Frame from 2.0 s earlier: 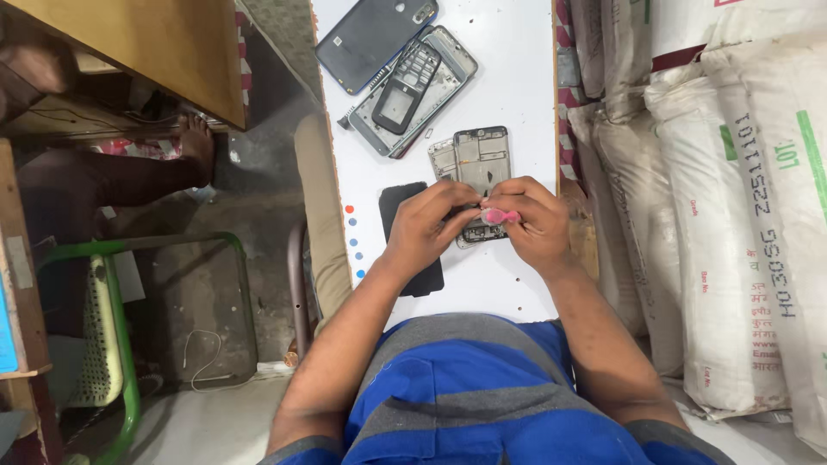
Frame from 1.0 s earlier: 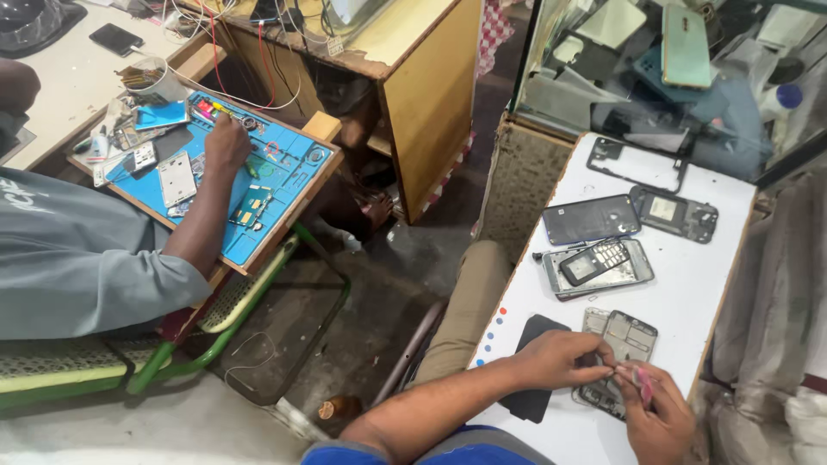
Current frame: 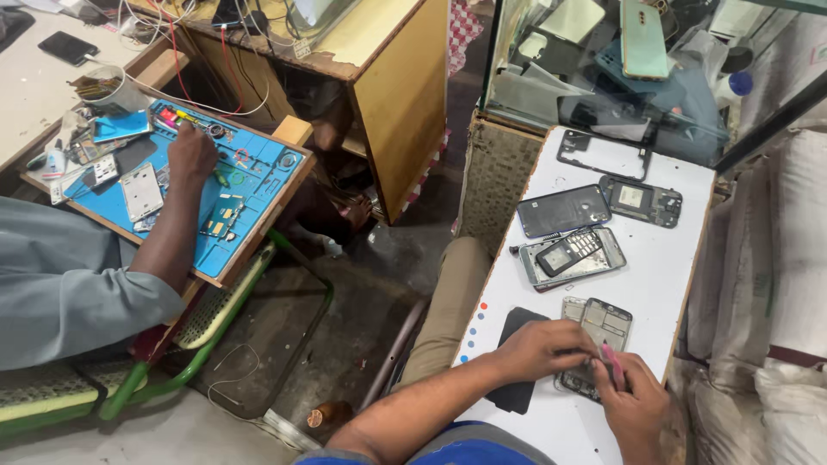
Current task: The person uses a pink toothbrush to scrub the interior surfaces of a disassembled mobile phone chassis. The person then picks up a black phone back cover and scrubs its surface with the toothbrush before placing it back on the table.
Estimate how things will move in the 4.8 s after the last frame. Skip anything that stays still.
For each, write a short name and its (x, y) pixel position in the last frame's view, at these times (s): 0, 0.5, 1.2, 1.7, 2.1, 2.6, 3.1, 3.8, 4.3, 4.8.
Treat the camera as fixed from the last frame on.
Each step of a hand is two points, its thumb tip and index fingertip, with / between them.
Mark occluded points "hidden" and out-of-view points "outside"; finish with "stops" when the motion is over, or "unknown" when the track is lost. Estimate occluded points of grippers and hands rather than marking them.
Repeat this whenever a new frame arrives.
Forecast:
pink toothbrush: (612, 364) (611, 368) (614, 373) (602, 372) (596, 374) (583, 375) (576, 377) (569, 372) (569, 367) (582, 370)
left hand: (584, 362)/(595, 352) (590, 366)/(592, 353) (587, 356)/(587, 344) (577, 347)/(584, 339) (584, 349)/(587, 341) (589, 349)/(588, 344) (585, 349)/(586, 340) (587, 350)/(587, 338) (587, 349)/(588, 340) (586, 342)/(590, 331)
right hand: (596, 362)/(607, 350) (600, 363)/(607, 354) (599, 367)/(604, 357) (590, 356)/(601, 352) (588, 358)/(599, 354) (586, 359)/(598, 354) (585, 364)/(594, 356) (581, 368)/(592, 358) (580, 372)/(590, 357) (590, 368)/(597, 350)

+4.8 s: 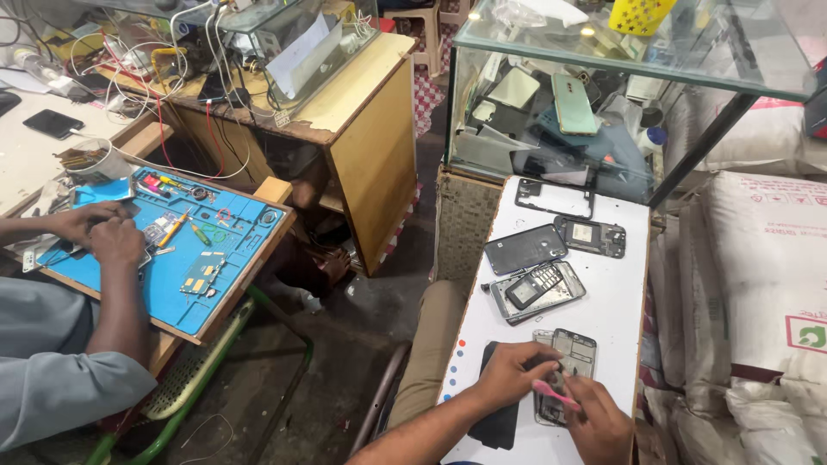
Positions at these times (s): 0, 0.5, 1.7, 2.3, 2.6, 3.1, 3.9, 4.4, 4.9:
pink toothbrush: (557, 395) (567, 383) (591, 388) (588, 389) (584, 393) (584, 391) (586, 395) (581, 390) (575, 384)
left hand: (557, 366)/(560, 356) (555, 375)/(560, 362) (561, 384)/(563, 374) (562, 389)/(568, 374) (561, 390)/(568, 377) (561, 389)/(565, 379) (558, 388)/(564, 380) (562, 385)/(566, 374) (550, 386)/(550, 379)
right hand: (564, 393)/(568, 374) (572, 389)/(575, 377) (589, 387)/(589, 378) (584, 389)/(584, 379) (584, 395)/(578, 383) (581, 394)/(578, 382) (575, 391)/(575, 385) (568, 390)/(574, 377) (562, 358)/(562, 344)

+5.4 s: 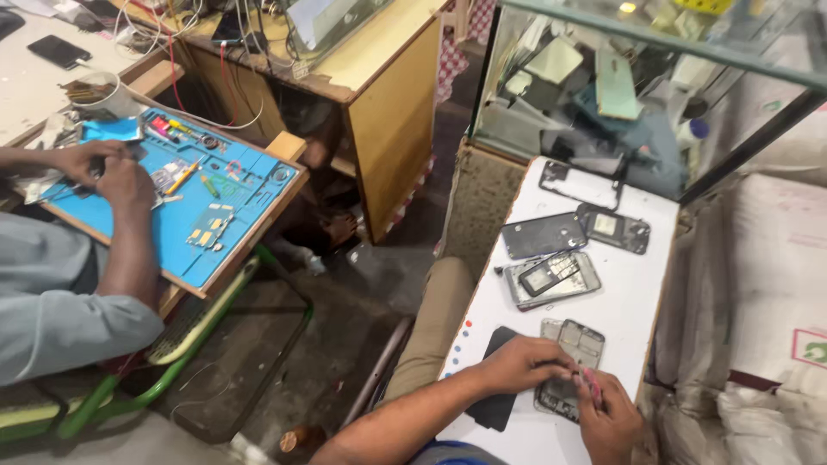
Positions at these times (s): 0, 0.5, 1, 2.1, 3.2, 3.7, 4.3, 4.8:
pink toothbrush: (592, 385) (591, 389) (592, 388) (605, 389) (657, 410) (653, 407) (649, 404) (641, 403)
small black phone component: hidden hidden hidden (571, 359) (532, 319) stops
left hand: (565, 378)/(572, 368) (564, 378)/(565, 368) (565, 377)/(566, 364) (564, 363)/(564, 354) (529, 324)/(530, 312) (519, 314)/(532, 308) (516, 312)/(522, 314) (519, 314)/(526, 313)
right hand: (580, 379)/(587, 370) (574, 382)/(577, 372) (573, 387)/(578, 376) (592, 379)/(594, 384) (629, 385)/(615, 375) (626, 382)/(612, 373) (623, 380)/(610, 370) (615, 380)/(603, 373)

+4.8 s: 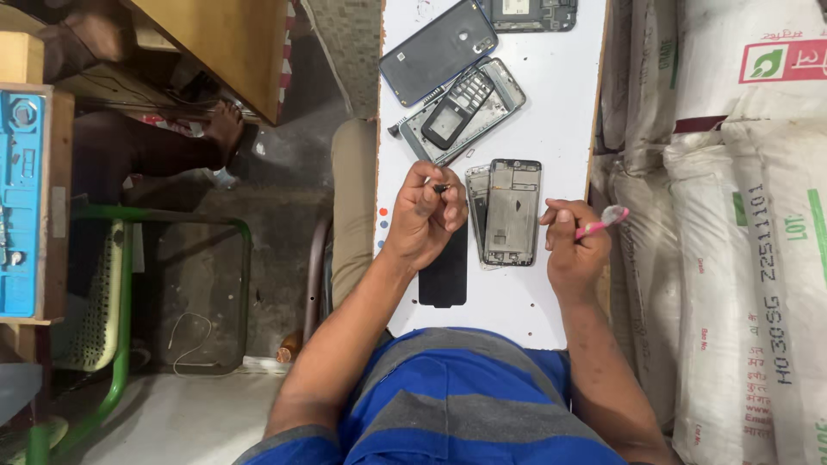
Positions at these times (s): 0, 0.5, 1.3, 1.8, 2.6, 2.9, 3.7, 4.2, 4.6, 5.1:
pink toothbrush: (594, 227) (595, 229) (587, 211) (589, 197) (552, 237) (550, 237) (550, 236) (548, 234) (549, 230) (560, 230)
small black phone component: (439, 189) (440, 187) (461, 177) (462, 177) (514, 225) (514, 225) (517, 225) stops
left hand: (427, 191)/(438, 183) (429, 198)/(435, 177) (451, 177)/(450, 172) (454, 179)/(452, 174) (506, 227)/(507, 218) (507, 229)/(508, 220) (509, 230)/(511, 221) (507, 225)/(508, 212) (506, 225)/(512, 205) (508, 225)/(513, 213)
right hand: (562, 213)/(548, 207) (563, 214)/(549, 208) (556, 203)/(550, 191) (556, 201)/(550, 188) (517, 233)/(522, 216) (520, 235)/(521, 225) (522, 230)/(526, 218) (518, 230)/(522, 218) (520, 226)/(521, 213) (527, 226)/(529, 216)

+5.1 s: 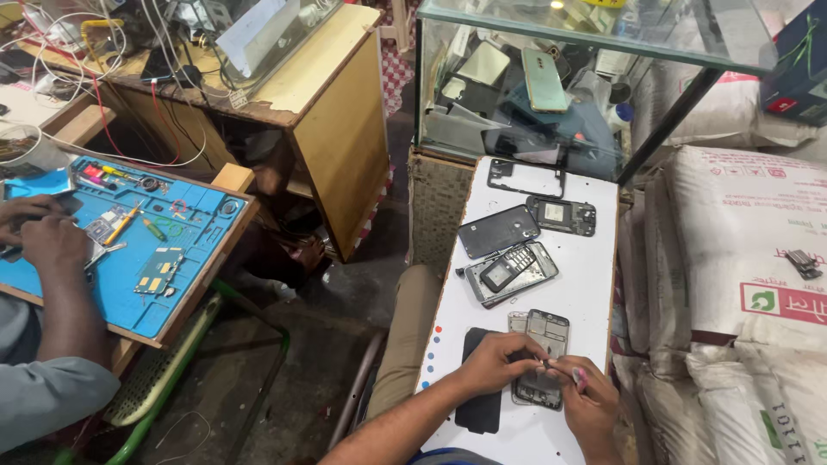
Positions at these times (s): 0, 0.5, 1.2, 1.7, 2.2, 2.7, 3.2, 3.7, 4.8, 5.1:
pink toothbrush: (579, 380) (574, 379) (570, 379) (569, 375) (565, 375) stops

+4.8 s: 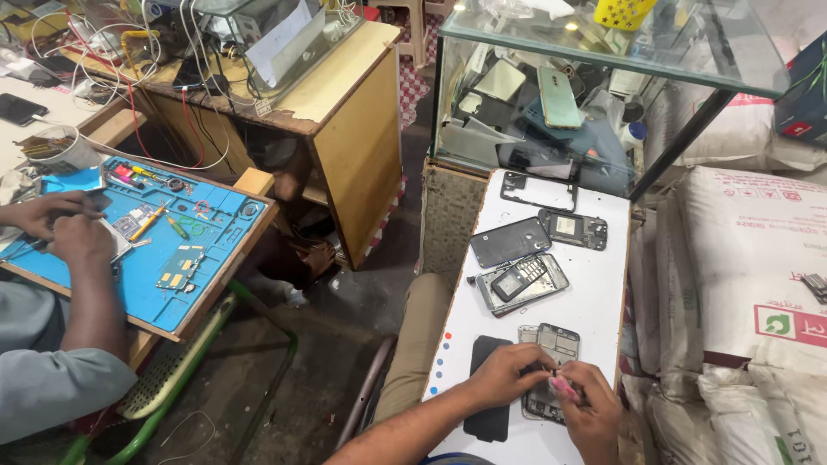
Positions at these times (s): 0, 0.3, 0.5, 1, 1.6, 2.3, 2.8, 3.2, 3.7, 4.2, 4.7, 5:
pink toothbrush: (565, 387) (571, 387) (571, 387) (596, 400) (583, 403) (580, 402) (577, 405) (576, 399) (582, 405) (579, 405) (572, 404) (568, 405)
right hand: (556, 381)/(562, 372) (562, 379)/(566, 372) (562, 379)/(566, 373) (574, 372)/(572, 366) (552, 382)/(561, 370) (554, 385)/(558, 377) (554, 385)/(557, 377) (556, 383)/(558, 376) (554, 384)/(561, 374) (555, 383)/(560, 377) (565, 393)/(559, 379) (555, 383)/(558, 380)

